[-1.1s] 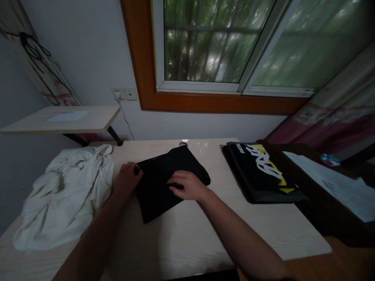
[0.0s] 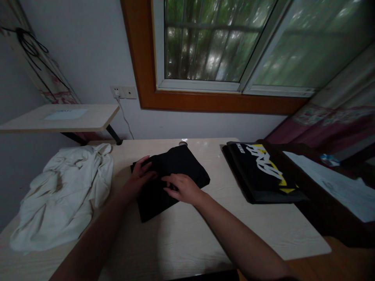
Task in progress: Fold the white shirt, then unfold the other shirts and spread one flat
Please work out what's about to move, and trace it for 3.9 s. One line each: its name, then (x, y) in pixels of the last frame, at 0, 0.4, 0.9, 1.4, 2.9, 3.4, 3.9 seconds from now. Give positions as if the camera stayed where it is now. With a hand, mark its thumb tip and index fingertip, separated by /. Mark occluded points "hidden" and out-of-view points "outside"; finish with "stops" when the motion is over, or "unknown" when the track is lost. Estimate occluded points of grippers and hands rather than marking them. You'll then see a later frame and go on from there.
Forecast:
black Nike garment with grey logo: (166, 178) (166, 178) (167, 179) (176, 185) (163, 181) (169, 175) (162, 175)
left hand: (154, 173)/(148, 158) (155, 177)/(155, 161) (148, 172)/(150, 163) (164, 195)/(170, 195) (149, 172)/(148, 170) (140, 166)/(141, 163) (122, 159)/(127, 158)
right hand: (166, 190)/(161, 181) (173, 184)/(168, 181) (180, 179)/(175, 177) (187, 168)/(182, 163) (169, 200)/(169, 198) (193, 166)/(189, 160) (169, 197)/(165, 188)

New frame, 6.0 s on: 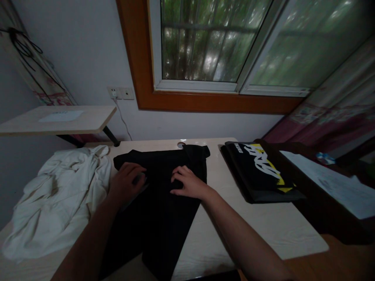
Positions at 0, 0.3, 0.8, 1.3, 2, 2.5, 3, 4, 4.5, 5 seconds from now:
black Nike garment with grey logo: (157, 205) (158, 199) (159, 197) (164, 209) (169, 212) (169, 211) (162, 204) (166, 213) (167, 212) (149, 208)
left hand: (142, 177)/(145, 171) (145, 183)/(149, 177) (138, 185)/(143, 184) (152, 196)/(147, 199) (157, 188)/(160, 177) (149, 185)/(153, 181) (122, 170)/(124, 166) (157, 188)/(163, 171) (157, 186)/(160, 175) unknown
right hand: (173, 190)/(173, 181) (183, 183)/(181, 180) (192, 175)/(192, 178) (173, 185)/(168, 177) (189, 165)/(186, 164) (190, 165)/(187, 163) (173, 181)/(173, 171) (172, 191)/(167, 190) (162, 199)/(160, 180) (161, 200)/(160, 175)

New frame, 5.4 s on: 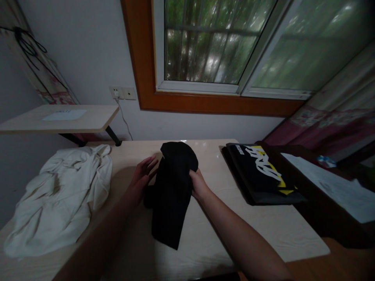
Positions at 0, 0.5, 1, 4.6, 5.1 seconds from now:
black Nike garment with grey logo: (172, 189) (161, 181) (146, 165) hidden (65, 175)
left hand: (148, 175)/(152, 160) (161, 181)/(152, 165) unknown
right hand: (181, 170)/(180, 162) (179, 170)/(166, 175) (176, 172)/(172, 164) (176, 177)/(168, 175) (176, 179)/(167, 178)

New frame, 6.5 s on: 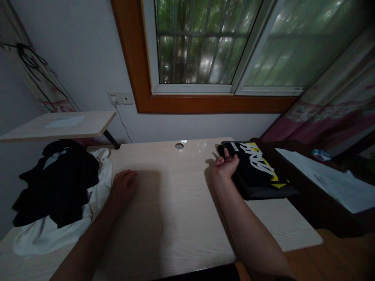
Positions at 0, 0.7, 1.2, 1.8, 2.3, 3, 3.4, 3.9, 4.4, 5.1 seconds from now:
black shirt with yellow and white print: (257, 164) (256, 163) (248, 161) (190, 158) (157, 195) (157, 195) (159, 193) (158, 192) (148, 194) (152, 195)
right hand: (235, 156)/(228, 153) (242, 160)/(229, 156) (232, 157)/(220, 155) (189, 158)/(180, 168) (174, 175)/(172, 178) (167, 184)/(164, 173) (169, 180)/(166, 171) (169, 180)/(165, 173) (165, 189)/(161, 186) (164, 183)/(169, 188)

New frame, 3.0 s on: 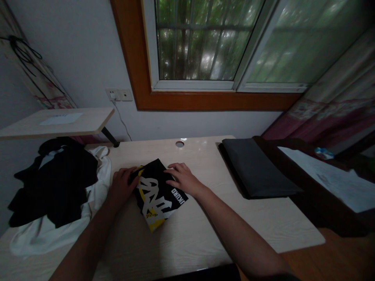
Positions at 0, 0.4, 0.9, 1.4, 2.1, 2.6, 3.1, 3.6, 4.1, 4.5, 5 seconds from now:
black shirt with yellow and white print: (157, 194) (159, 192) (158, 192) (148, 193) (152, 195) (157, 188) (165, 184) (162, 183) stops
right hand: (168, 183)/(165, 172) (170, 179)/(166, 169) (169, 179)/(165, 172) (165, 189)/(161, 185) (164, 182)/(170, 187) (173, 171)/(177, 175) (191, 162)/(192, 164) (190, 164)/(189, 160) (185, 167)/(182, 164) (185, 167)/(182, 164) (176, 173)/(170, 167)

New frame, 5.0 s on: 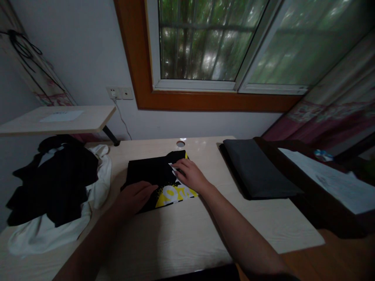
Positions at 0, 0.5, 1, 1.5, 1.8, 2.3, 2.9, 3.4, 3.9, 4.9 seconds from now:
black shirt with yellow and white print: (161, 181) (160, 179) (162, 181) (166, 181) (167, 181) (168, 180) (168, 180) (166, 181) (159, 184) (170, 175)
left hand: (148, 193)/(156, 187) (156, 200)/(164, 194) (140, 177)/(144, 173) (142, 183)/(147, 175) (140, 183)/(144, 179) (147, 196)/(155, 199) (154, 190)/(159, 188) (134, 178)/(135, 175) (137, 181)/(139, 178) (143, 182)/(143, 171)
right hand: (177, 172)/(171, 166) (172, 184)/(164, 183) (195, 168)/(192, 169) (211, 159)/(208, 161) (216, 157)/(212, 159) (217, 154)/(213, 156) (215, 154)/(211, 157) (212, 153)/(210, 155) (180, 169)/(179, 168) (212, 151)/(207, 149)

